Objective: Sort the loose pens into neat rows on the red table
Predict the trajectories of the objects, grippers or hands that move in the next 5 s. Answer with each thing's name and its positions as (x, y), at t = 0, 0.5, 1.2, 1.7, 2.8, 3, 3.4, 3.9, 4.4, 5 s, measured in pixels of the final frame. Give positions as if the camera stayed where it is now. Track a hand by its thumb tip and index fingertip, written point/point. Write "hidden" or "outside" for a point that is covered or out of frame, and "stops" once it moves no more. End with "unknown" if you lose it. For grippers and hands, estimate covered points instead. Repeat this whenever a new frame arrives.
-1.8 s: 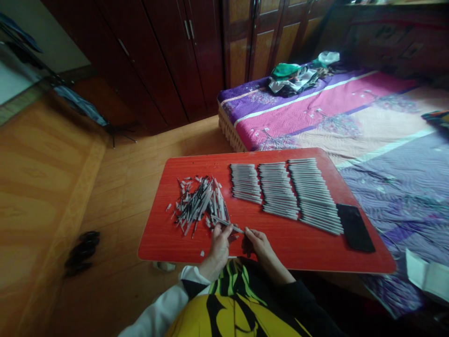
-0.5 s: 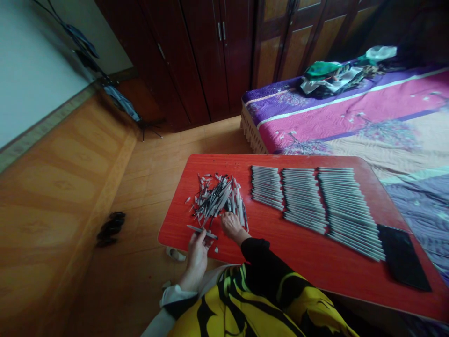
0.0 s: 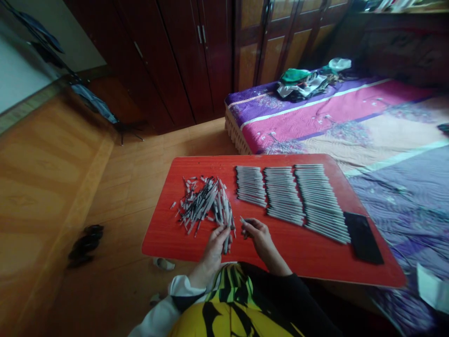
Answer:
grey pen: (227, 238) (245, 234) (245, 235) (242, 236) (251, 204) stops
grey pen barrel: hidden hidden hidden hidden hidden hidden hidden hidden (214, 222) (215, 232)
small grey pen tip: (243, 221) (259, 225) (257, 229) (253, 229) hidden hidden hidden hidden hidden hidden
left hand: (231, 228)/(232, 229) (244, 239)/(248, 241) (240, 242)/(243, 248) (239, 240)/(241, 246) (210, 238)/(209, 233) (207, 237)/(208, 233) (214, 234)/(215, 234) (216, 228)/(217, 228) (217, 221)/(218, 222) (216, 227)/(217, 228)
right hand: (244, 223)/(243, 222) (263, 226)/(261, 224) (256, 231)/(254, 231) (251, 230)/(249, 232) (258, 205)/(258, 205) (257, 206)/(257, 206) (247, 212)/(248, 214) (227, 220)/(230, 222) (225, 231)/(227, 236) (236, 230)/(236, 230)

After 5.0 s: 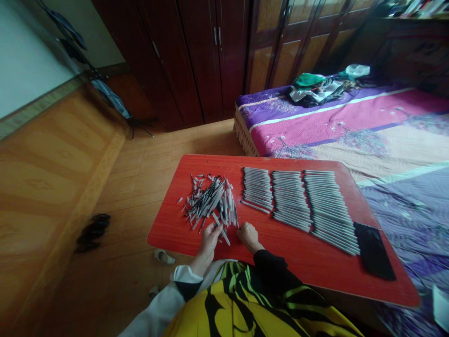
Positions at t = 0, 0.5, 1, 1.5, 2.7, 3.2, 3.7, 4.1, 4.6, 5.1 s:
grey pen barrel: (221, 229) (215, 220) (214, 218) (219, 222) (207, 236) (203, 239) (209, 233) (220, 229) stops
thin dark pen refill: (237, 220) (237, 234) (249, 234) (244, 234) hidden hidden hidden hidden hidden hidden
left hand: (223, 225)/(223, 226) (212, 215)/(214, 218) (216, 219)/(220, 215) (212, 223)/(219, 217) (208, 238)/(212, 234) (204, 241)/(207, 236) (211, 234)/(215, 231) (223, 231)/(227, 228) stops
right hand: (240, 230)/(240, 230) (242, 242)/(239, 244) (248, 242)/(244, 243) (250, 244)/(245, 246) (224, 223)/(225, 226) unknown

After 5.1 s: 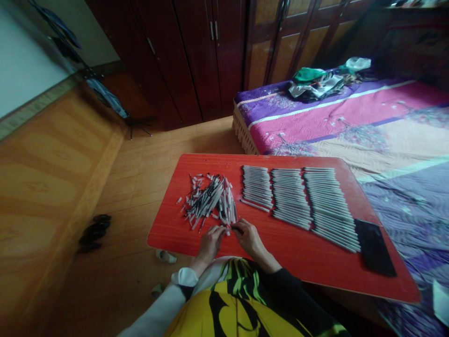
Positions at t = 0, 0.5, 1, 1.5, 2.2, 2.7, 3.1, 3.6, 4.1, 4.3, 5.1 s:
right hand: (234, 229)/(229, 228) (236, 229)/(231, 230) (236, 227)/(235, 233) (237, 222)/(235, 225) (235, 225)/(236, 232) (235, 224)/(235, 230) (234, 227)/(234, 230) (234, 229)/(236, 236) (231, 231)/(232, 235) (231, 231)/(233, 237) (228, 229)/(231, 230)

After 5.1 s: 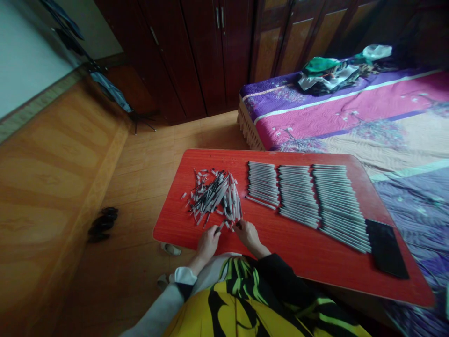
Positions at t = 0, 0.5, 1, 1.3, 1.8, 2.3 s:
grey pen barrel: (219, 228) (212, 221) (227, 216) (229, 217) (231, 220) (233, 224)
left hand: (220, 233)/(222, 233) (215, 219)/(213, 217) (225, 210)/(223, 208) (229, 212)/(227, 210) (230, 216)/(228, 215) (234, 221)/(232, 220)
right hand: (234, 226)/(236, 227) (238, 229)/(240, 232) (242, 229)/(241, 232) (244, 229)/(243, 230) (245, 230)/(242, 230) (248, 233)/(245, 236)

